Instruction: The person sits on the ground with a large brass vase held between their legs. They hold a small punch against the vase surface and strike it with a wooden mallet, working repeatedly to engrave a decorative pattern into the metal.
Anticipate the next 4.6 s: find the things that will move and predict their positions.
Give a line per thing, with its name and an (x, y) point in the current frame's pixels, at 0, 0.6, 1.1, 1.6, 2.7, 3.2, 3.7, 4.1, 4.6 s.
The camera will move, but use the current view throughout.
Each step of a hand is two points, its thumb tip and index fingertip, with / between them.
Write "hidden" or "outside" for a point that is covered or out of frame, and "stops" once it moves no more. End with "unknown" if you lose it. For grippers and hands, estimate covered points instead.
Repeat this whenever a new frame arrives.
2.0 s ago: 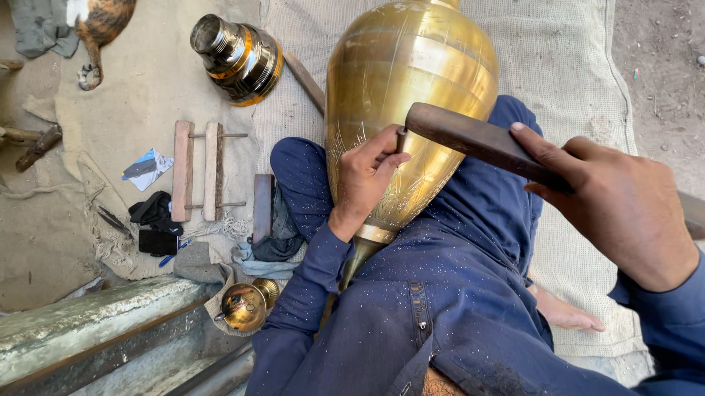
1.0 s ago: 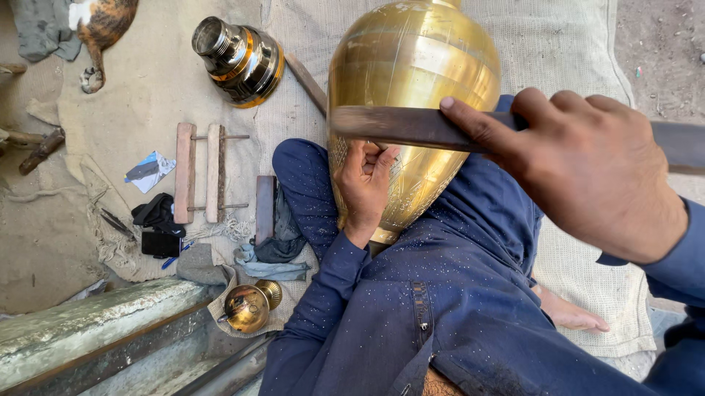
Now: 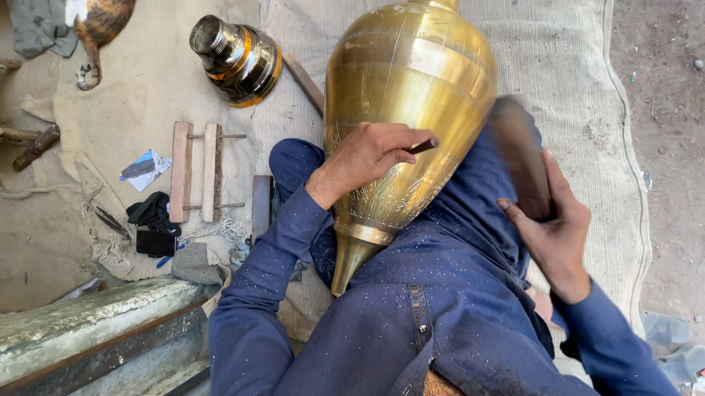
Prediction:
small metal punch: (419, 148) (408, 137) (369, 139) (375, 136) (419, 139) (400, 128) (367, 131) (371, 127) (393, 122)
dark wooden mallet stick: (529, 171) (529, 171) (498, 120) (494, 111) (510, 174) (532, 159) (487, 104) (517, 108) (537, 112)
left hand: (416, 161)/(434, 134) (409, 152)/(413, 119) (383, 143)/(361, 122) (389, 141)/(366, 120) (416, 151)/(435, 122) (404, 141)/(404, 109) (382, 133)/(360, 113) (386, 130)/(367, 115) (403, 132)/(390, 101)
right hand: (505, 204)/(542, 160) (512, 194)/(518, 142) (480, 143)/(467, 87) (478, 129)/(434, 86) (504, 193)/(531, 143) (514, 182)/(527, 129) (473, 129)/(456, 72) (476, 102)/(421, 70) (509, 147)/(498, 84)

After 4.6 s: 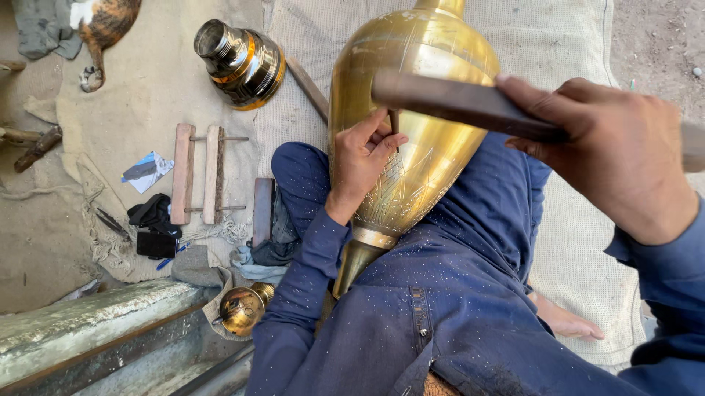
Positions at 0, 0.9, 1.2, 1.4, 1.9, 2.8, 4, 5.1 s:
large brass vase: (409, 121) (409, 121) (409, 121) (409, 121) (409, 121) (400, 126) (392, 127) (383, 119)
small metal punch: (395, 126) (424, 139) (418, 133) (409, 125) (305, 128) (321, 157) stops
dark wooden mallet stick: (540, 118) (538, 178) (523, 162) (536, 157) (532, 151) hidden hidden hidden
left hand: (405, 137)/(392, 105) (418, 149)/(441, 127) (412, 146)/(431, 115) (410, 142)/(417, 109) (314, 117)/(297, 100) (326, 148)/(315, 140) (326, 150)/(315, 139) (318, 146)/(314, 135)
right hand: (512, 152)/(501, 90) (509, 195)/(540, 167) (506, 193)/(527, 156) (505, 179)/(521, 124) (511, 168)/(554, 123) (454, 55)/(468, 18) (435, 33)/outside (409, 26)/outside

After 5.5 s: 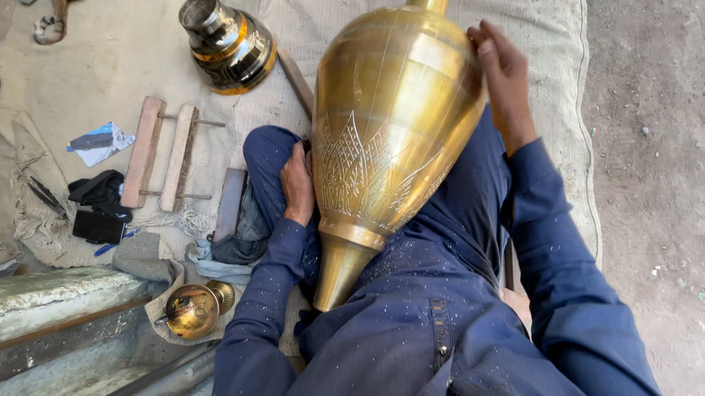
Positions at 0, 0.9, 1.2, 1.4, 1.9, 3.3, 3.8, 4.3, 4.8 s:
small metal punch: (306, 148) (292, 153) (294, 151) (294, 151) (290, 137) (415, 146) stops
dark wooden mallet stick: (509, 264) (509, 264) (509, 264) (509, 264) (518, 239) (519, 180) (492, 184) (511, 183) (518, 182)
left hand: (302, 140)/(305, 131) (296, 145)/(295, 143) (297, 146)/(296, 143) (300, 147)/(298, 144) (302, 144)/(293, 132) (408, 163)/(430, 130) stops
right hand: (472, 5)/outside (498, 28)/(445, 49) (494, 46)/(458, 44) (479, 119)/(480, 107) (499, 235)/(527, 228) (476, 218)/(494, 206) (482, 220)/(501, 209) (482, 223)/(504, 211) (481, 220)/(505, 214)

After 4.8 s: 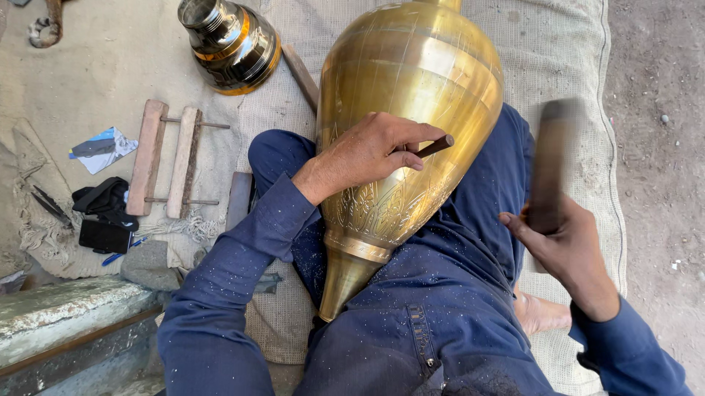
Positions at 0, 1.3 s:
dark wooden mallet stick: (549, 185) (533, 191)

